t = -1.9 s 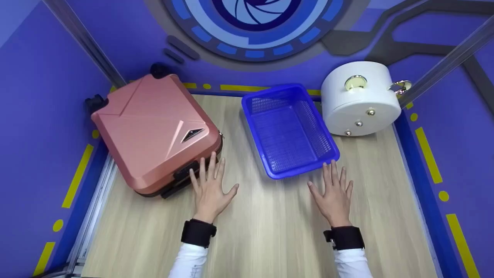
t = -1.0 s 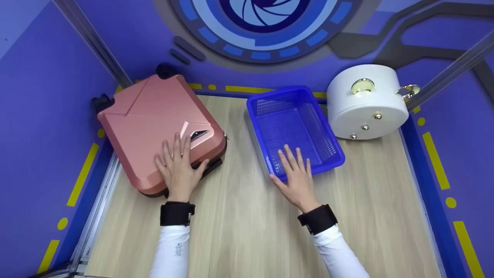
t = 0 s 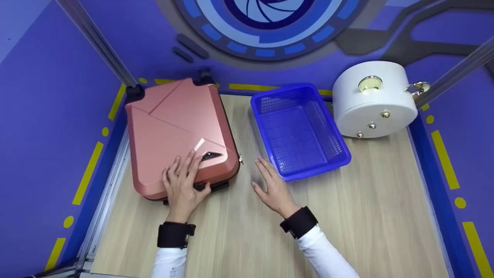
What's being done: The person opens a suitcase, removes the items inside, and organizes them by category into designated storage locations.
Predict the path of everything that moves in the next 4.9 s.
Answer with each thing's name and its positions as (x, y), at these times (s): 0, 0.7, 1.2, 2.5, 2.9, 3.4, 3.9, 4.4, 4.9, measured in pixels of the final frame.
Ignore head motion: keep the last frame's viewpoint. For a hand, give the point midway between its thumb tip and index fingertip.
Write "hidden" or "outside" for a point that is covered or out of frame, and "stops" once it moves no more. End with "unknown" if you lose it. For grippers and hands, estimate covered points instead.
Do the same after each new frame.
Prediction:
left hand: (208, 172) (212, 178) (213, 177) (221, 170) (225, 165) (230, 159) (230, 181) (242, 193) (244, 185)
right hand: (258, 174) (250, 171) (249, 172) (253, 178) (249, 184) (240, 186) (247, 176) (243, 154) (241, 155)

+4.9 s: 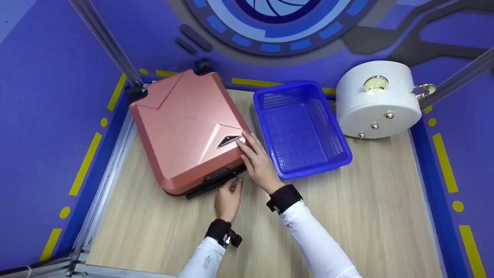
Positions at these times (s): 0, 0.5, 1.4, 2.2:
left hand: (244, 181) (241, 186) (214, 200) (218, 205)

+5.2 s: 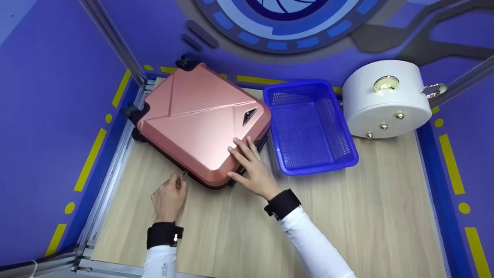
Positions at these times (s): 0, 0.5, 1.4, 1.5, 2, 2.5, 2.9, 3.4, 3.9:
left hand: (185, 185) (189, 189) (218, 184) (223, 183) (228, 182) (222, 182) (207, 181) (180, 179) (161, 177)
right hand: (232, 163) (221, 171) (249, 153) (253, 151) (249, 151) (244, 153) stops

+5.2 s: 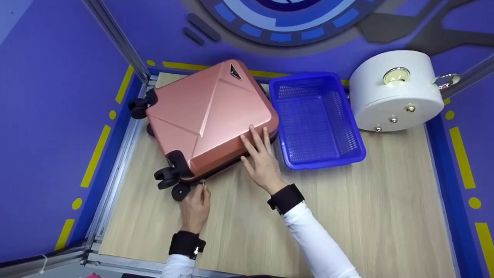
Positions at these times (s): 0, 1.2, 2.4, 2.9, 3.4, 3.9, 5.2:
left hand: (208, 194) (192, 195) (199, 200) (221, 197) (228, 196) (225, 190) (179, 178)

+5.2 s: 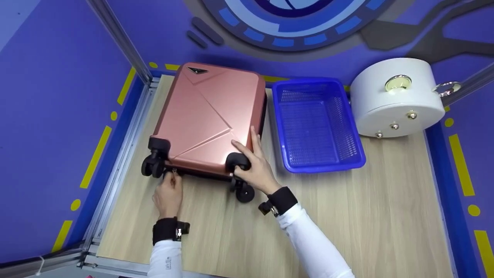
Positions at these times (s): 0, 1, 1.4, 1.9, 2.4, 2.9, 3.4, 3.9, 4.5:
left hand: (179, 181) (163, 181) (156, 170) (155, 148) (153, 145) (137, 157) (210, 175) (226, 182) (213, 171)
right hand: (238, 159) (237, 159) (236, 158) (236, 158) (237, 158) (242, 167) (241, 184) (242, 185) (237, 180)

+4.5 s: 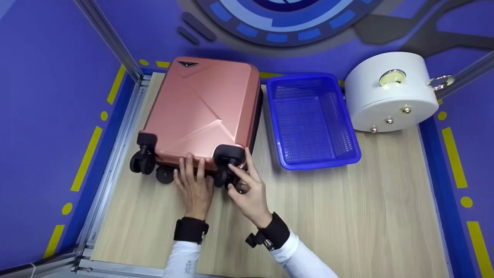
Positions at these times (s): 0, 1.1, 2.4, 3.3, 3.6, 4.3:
pink hard-shell suitcase: (203, 118) (201, 115) (188, 117) (171, 116) stops
left hand: (208, 170) (200, 159) (129, 146) (87, 144) (86, 144) (114, 155)
right hand: (232, 179) (246, 170) (248, 169) (247, 169) (247, 169) (250, 169)

